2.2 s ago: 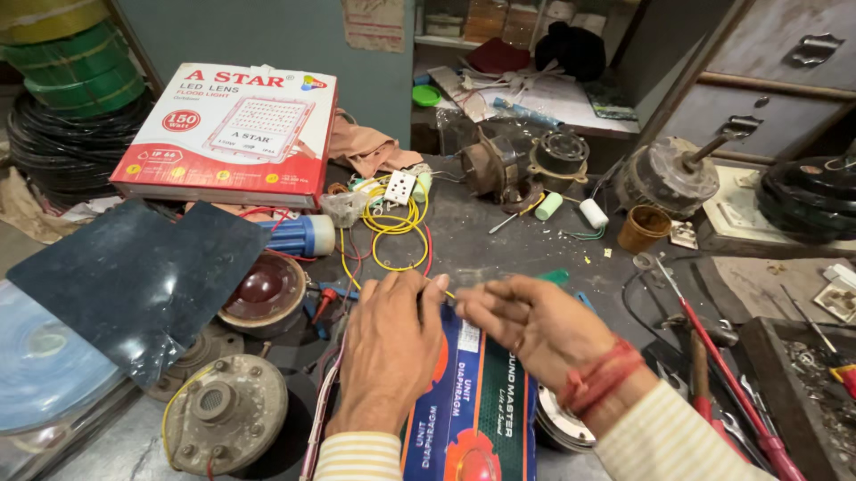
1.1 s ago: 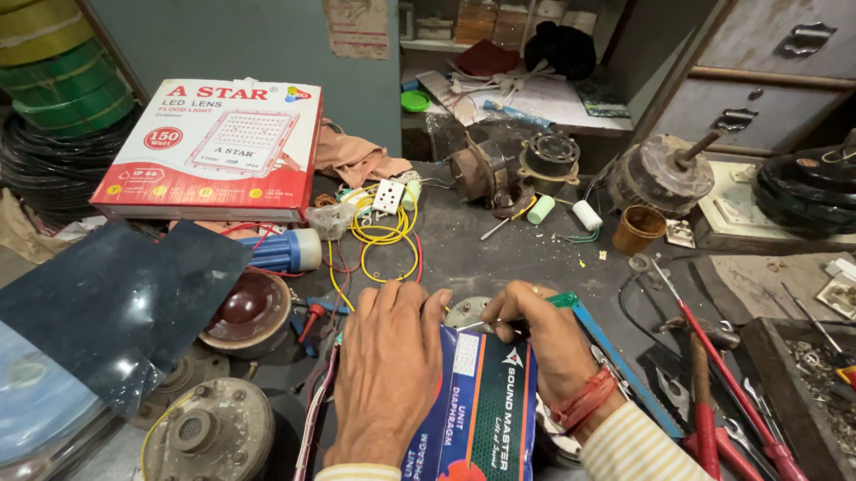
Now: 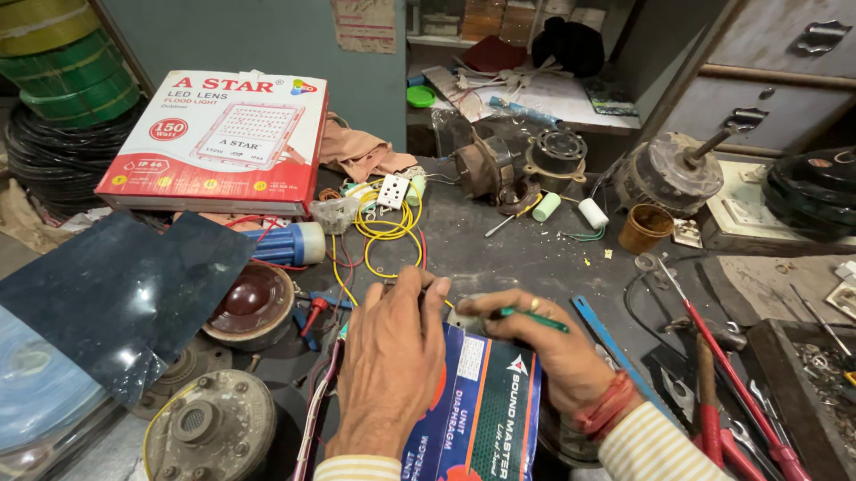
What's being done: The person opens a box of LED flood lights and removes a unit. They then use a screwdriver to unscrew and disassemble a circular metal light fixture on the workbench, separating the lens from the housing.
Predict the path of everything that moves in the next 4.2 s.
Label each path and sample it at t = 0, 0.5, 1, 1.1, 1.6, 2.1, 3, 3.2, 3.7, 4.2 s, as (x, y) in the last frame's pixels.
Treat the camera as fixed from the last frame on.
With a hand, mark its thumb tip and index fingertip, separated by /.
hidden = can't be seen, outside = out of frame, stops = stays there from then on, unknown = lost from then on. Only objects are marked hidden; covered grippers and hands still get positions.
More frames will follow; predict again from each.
large blue and green Sound Master carton: (455, 417) (447, 419) (443, 401) (443, 400) (443, 399) (444, 397) (440, 403) (437, 409) (431, 408) (424, 417)
green-handled screwdriver: (524, 317) (600, 405) outside (584, 473) (567, 420) (579, 461) (533, 406) outside outside outside
left hand: (443, 286)/(426, 295) (465, 345)/(436, 304) (436, 300)/(401, 289) (434, 301)/(400, 290) (435, 295)/(394, 284) (432, 289)/(394, 285) (427, 283)/(386, 282) (424, 283)/(385, 285) (333, 250)/(343, 261) (263, 370)/(210, 347)
right hand: (506, 328)/(483, 314) (542, 374)/(518, 371) (516, 422)/(495, 438) (517, 441)/(495, 454) (512, 382)/(487, 403) (518, 418)/(487, 420) (483, 381)/(454, 403) (524, 451)/(500, 478) (518, 471)/(502, 464) outside/(491, 473)

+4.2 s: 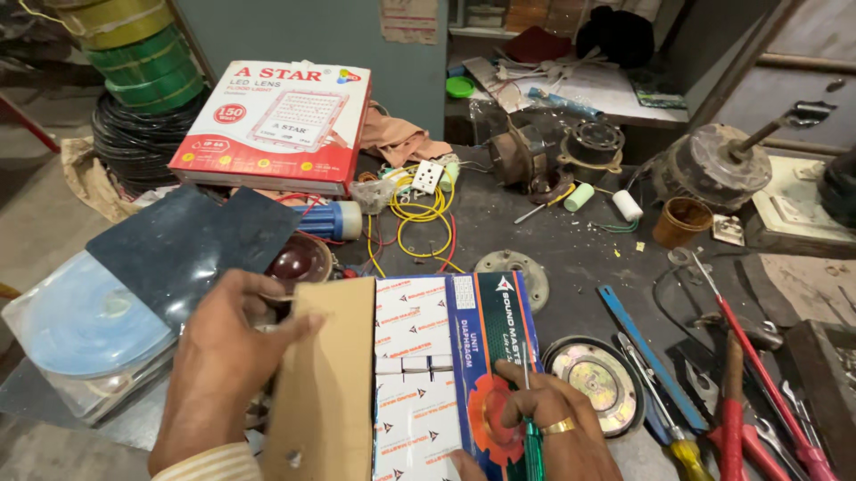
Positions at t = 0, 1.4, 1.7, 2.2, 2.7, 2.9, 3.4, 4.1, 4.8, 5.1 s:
large blue and green Sound Master carton: (452, 377) (457, 364) (457, 368) (455, 294) (456, 280) stops
green-handled screwdriver: (532, 438) hidden hidden (568, 432) (576, 421) (568, 421) (571, 419) (576, 411) (610, 344) (539, 199)
left hand: (313, 322)/(270, 299) (499, 353)/(445, 339) (514, 360)/(452, 336) (485, 261)/(442, 275) (501, 308)/(413, 206) (502, 313)/(489, 262) (500, 317)/(494, 286) (508, 324)/(497, 286) (506, 277)/(443, 227) (504, 269)/(461, 251)
right hand: (463, 449)/(511, 426) (538, 459)/(530, 448) (533, 455)/(526, 446) (547, 420)/(540, 411) (548, 407)/(534, 386) (541, 412)/(525, 380) (542, 407)/(526, 380) (542, 398)/(526, 371) (569, 309)/(558, 297) (505, 189)/(497, 190)

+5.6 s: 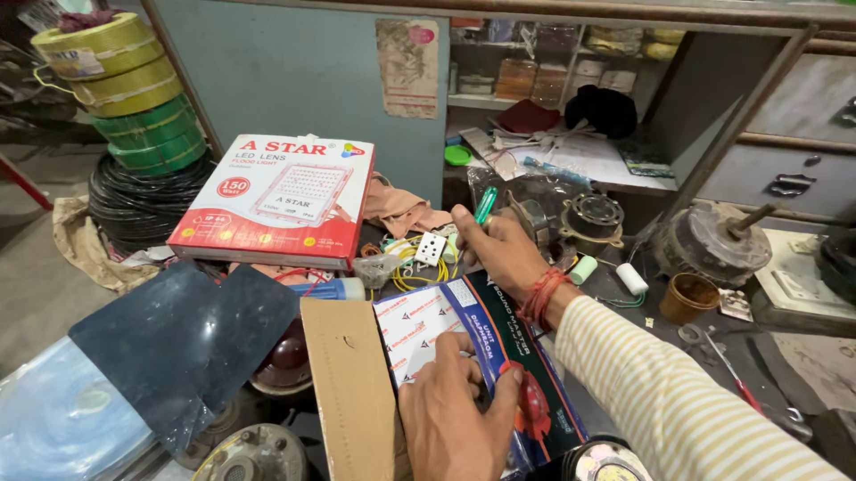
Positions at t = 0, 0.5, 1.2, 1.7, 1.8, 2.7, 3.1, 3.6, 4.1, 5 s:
green-handled screwdriver: (483, 208) (475, 219) (499, 220) (629, 316) (667, 320) (570, 391) (553, 391) (533, 391) (556, 412) (607, 457)
left hand: (515, 376)/(474, 345) (515, 377)/(478, 344) (521, 381)/(482, 337) (528, 404)/(503, 362) (487, 389)/(468, 355) outside outside outside outside (516, 405)/(499, 344)
right hand: (459, 212)/(463, 253) (447, 229)/(455, 266) (474, 210)/(455, 234) (576, 322)/(596, 297) (614, 327)/(628, 302) (527, 406)/(525, 353) (506, 421)/(505, 359) (504, 403)/(526, 370) (511, 403)/(547, 395) (552, 463)/(571, 432)

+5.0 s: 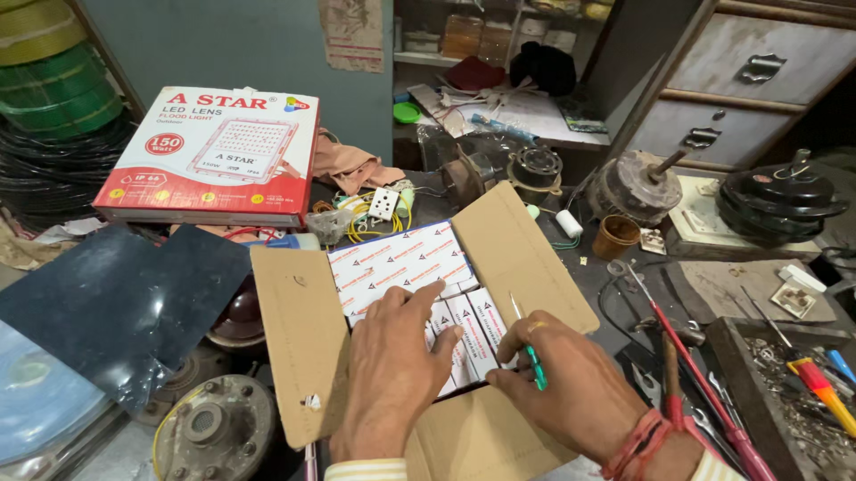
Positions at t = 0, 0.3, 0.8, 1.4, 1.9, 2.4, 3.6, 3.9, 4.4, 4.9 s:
small unit diaphragm box: (490, 321) (490, 321) (490, 321) (490, 329) (483, 316) (489, 332) (638, 288) (596, 391) (530, 331) (577, 378)
left hand: (457, 333)/(440, 280) (466, 328)/(445, 289) (485, 337)/(439, 290) (474, 311)/(441, 299) (448, 301)/(437, 300) (433, 291)/(431, 295) (319, 295)/(256, 271) (292, 322)/(237, 308) (371, 295)/(359, 290) (402, 336)/(349, 301)
right hand: (489, 377)/(505, 350) (497, 378)/(500, 357) (523, 394)/(495, 377) (483, 384)/(490, 347) (505, 383)/(493, 371) (514, 402)/(504, 385) (672, 306)/(619, 306) (596, 354)/(564, 348) (588, 372)/(585, 342) (608, 387)/(626, 397)

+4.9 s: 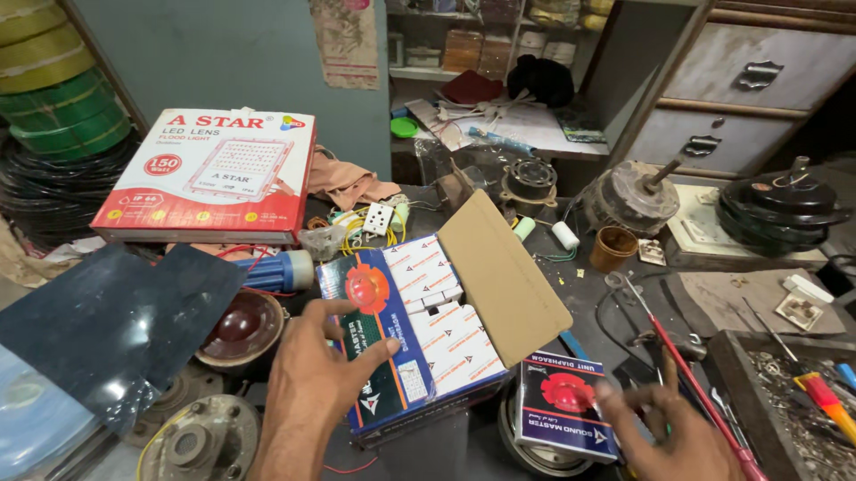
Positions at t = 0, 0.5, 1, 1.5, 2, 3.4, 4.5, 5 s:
large blue and green Sound Master carton: (421, 334) (403, 328) (380, 295) (174, 248) outside hidden hidden hidden
small unit diaphragm box: (566, 404) (566, 404) (566, 404) (566, 404) (566, 404) (566, 404) (586, 373) (578, 360)
left hand: (396, 347)/(344, 313) (400, 321)/(315, 316) (382, 315)/(334, 312) (169, 384)/(215, 317) outside/(15, 308) (569, 471)/(508, 331) (554, 357)/(535, 350) (529, 337)/(522, 336)
right hand: (608, 400)/(628, 410) (447, 375)/(448, 345) (422, 328)/(445, 313) (422, 456)/(433, 300) (596, 405)/(600, 386) (675, 396)/(680, 345) (621, 388)/(602, 352) (592, 415)/(609, 371)

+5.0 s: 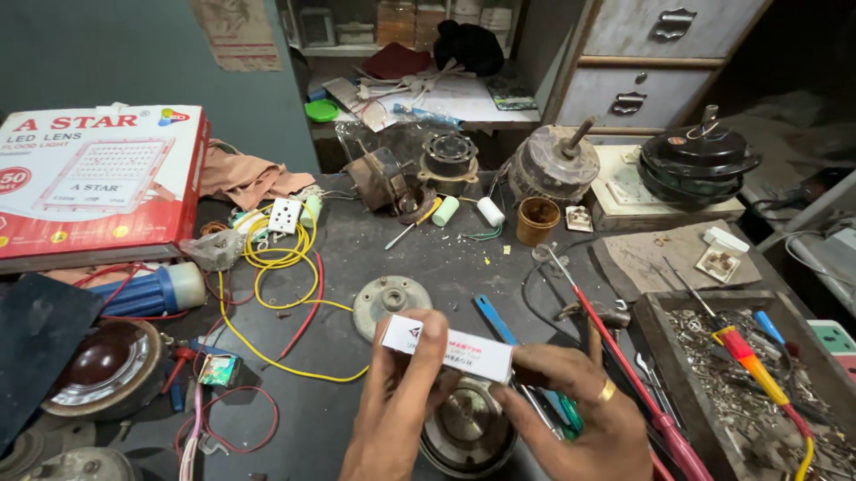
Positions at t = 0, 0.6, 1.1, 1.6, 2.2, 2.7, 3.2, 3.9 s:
small unit diaphragm box: (449, 353) (438, 365) (443, 366) (446, 360) (429, 372) (437, 368) (437, 376) (301, 337)
folded cardboard insert: hidden hidden hidden hidden (476, 393) (496, 410) (494, 398) (480, 350)
left hand: (427, 326)/(434, 323) (437, 331)/(434, 330) (441, 328)/(440, 328) (435, 323)/(432, 325) (394, 306)/(423, 327) (425, 319)/(430, 314) (412, 310)/(417, 325) (260, 288)/(138, 305)
right hand: (504, 400)/(518, 352) (487, 411)/(505, 378) (487, 411)/(510, 385) (490, 407)/(530, 402) (509, 414)/(502, 394) (490, 436)/(490, 391) (499, 435)/(500, 420) (536, 380)/(519, 365)

